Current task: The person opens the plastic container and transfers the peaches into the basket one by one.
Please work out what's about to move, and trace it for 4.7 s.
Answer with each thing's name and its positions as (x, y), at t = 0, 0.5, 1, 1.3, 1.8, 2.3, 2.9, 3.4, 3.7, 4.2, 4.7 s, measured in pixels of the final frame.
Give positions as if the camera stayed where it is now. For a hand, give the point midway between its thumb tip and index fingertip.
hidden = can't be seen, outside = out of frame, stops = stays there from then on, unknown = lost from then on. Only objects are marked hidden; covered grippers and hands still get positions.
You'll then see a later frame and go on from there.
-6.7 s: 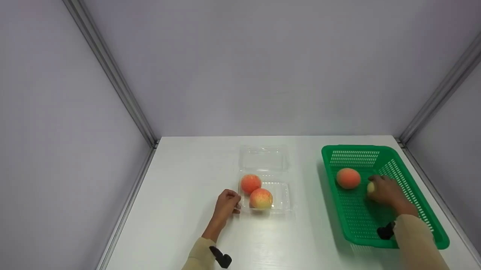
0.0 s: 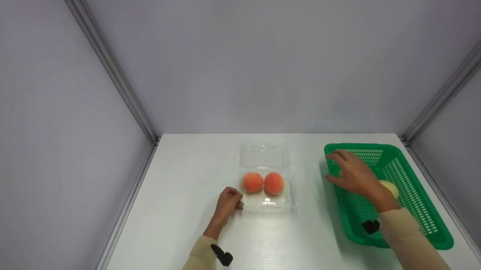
right hand: (325, 166) (319, 167) (314, 168) (311, 168) (307, 168) (304, 167) (298, 167) (293, 168) (290, 169) (285, 171) (282, 173)

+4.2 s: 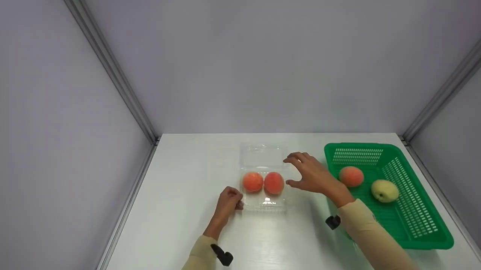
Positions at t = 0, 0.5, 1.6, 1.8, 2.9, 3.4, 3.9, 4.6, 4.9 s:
right hand: (285, 171) (282, 173) (277, 177) (276, 179) (272, 182) stops

